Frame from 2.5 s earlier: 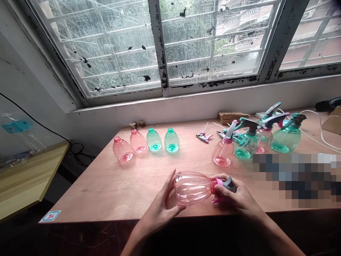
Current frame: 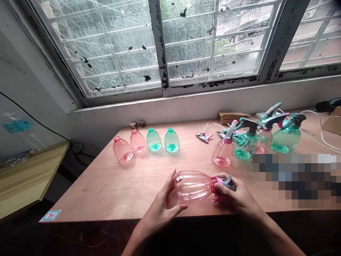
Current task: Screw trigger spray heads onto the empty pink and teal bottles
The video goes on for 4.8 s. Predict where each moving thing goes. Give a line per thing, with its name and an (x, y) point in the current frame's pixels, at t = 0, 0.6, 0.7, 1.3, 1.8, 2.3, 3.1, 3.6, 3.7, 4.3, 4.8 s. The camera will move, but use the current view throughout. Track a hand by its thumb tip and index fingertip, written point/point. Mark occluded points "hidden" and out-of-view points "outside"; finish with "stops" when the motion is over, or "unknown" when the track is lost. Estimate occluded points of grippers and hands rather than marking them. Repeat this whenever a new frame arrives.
left hand: (187, 209)/(174, 169) (186, 207)/(175, 170) (186, 205)/(176, 170) (186, 205)/(174, 169) (185, 203)/(175, 172) (184, 198)/(178, 174) (185, 203)/(173, 169) (186, 205)/(172, 168) (186, 205)/(173, 168) (184, 201)/(175, 169) (183, 199)/(175, 169)
right hand: (216, 184)/(213, 180) (214, 185)/(212, 180) (214, 185)/(212, 180) (213, 188)/(212, 183) (213, 190)/(211, 185) (214, 193)/(211, 185) (213, 190)/(211, 183) (214, 190)/(212, 186) (213, 191)/(211, 187) (215, 187)/(215, 188) (216, 186)/(216, 187)

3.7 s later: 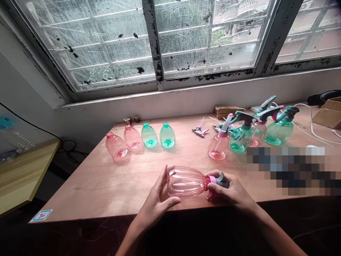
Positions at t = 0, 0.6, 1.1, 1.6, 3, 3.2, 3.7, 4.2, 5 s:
pink translucent bottle: (186, 181) (188, 179) (188, 177) (188, 177) (192, 189) (192, 192) (189, 207) (181, 209) (170, 186)
grey and pink trigger spray head: (219, 182) (220, 180) (220, 179) (219, 179) (224, 183) (224, 186) (225, 199) (222, 217) (200, 160)
left hand: (181, 200)/(168, 164) (179, 196)/(170, 165) (178, 194)/(170, 165) (177, 193)/(171, 167) (182, 211)/(173, 172) (179, 227)/(173, 172) (182, 245)/(173, 181) (169, 196)/(171, 182) (153, 193)/(154, 174)
right hand: (207, 185)/(206, 181) (210, 181)/(210, 182) (210, 180)/(211, 181) (209, 181)/(210, 181) (213, 180)/(211, 180) (214, 187)/(213, 185) (213, 191)/(210, 199) (209, 211)/(207, 209) (229, 205)/(200, 182)

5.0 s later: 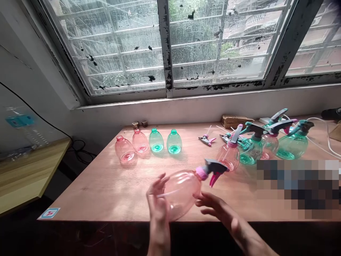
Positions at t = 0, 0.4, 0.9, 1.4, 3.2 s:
pink translucent bottle: (180, 193) (244, 185) (250, 174) (255, 165) (255, 168)
grey and pink trigger spray head: (213, 169) (274, 170) (271, 154) (269, 142) (268, 145)
left hand: (163, 199)/(163, 180) (203, 213)/(198, 190) (210, 218)/(202, 195) (196, 176)/(199, 174) (183, 140)/(180, 129)
right hand: (243, 221)/(210, 192) (235, 189)/(243, 176) unknown

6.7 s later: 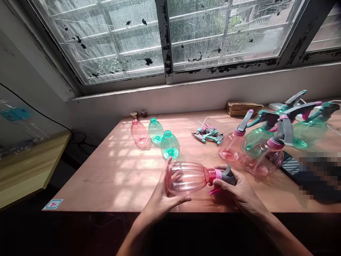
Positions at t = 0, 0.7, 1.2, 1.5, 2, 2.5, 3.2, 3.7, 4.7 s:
pink translucent bottle: (188, 178) (189, 182) (190, 183) (191, 185) (195, 185) (196, 178) (195, 179) (195, 180) (195, 182)
grey and pink trigger spray head: (224, 176) (227, 184) (228, 187) (228, 188) (233, 185) stops
left hand: (190, 199)/(171, 159) (190, 200)/(169, 158) (189, 204)/(170, 160) (190, 204)/(174, 162) (191, 205)/(175, 162) (176, 184)/(176, 164) (184, 194)/(176, 165) stops
right hand: (213, 181)/(213, 170) (214, 188)/(215, 179) (215, 190)/(216, 186) (216, 189)/(218, 188) (221, 184)/(222, 183) stops

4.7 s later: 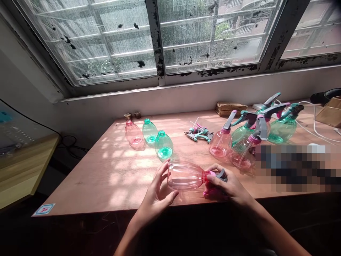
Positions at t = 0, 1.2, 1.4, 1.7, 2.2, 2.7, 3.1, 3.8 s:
left hand: (176, 191)/(169, 163) (178, 195)/(170, 166) (179, 198)/(162, 161) (176, 194)/(170, 165) (179, 194)/(169, 162) (179, 197)/(168, 163) (179, 197)/(169, 163) (181, 202)/(165, 161)

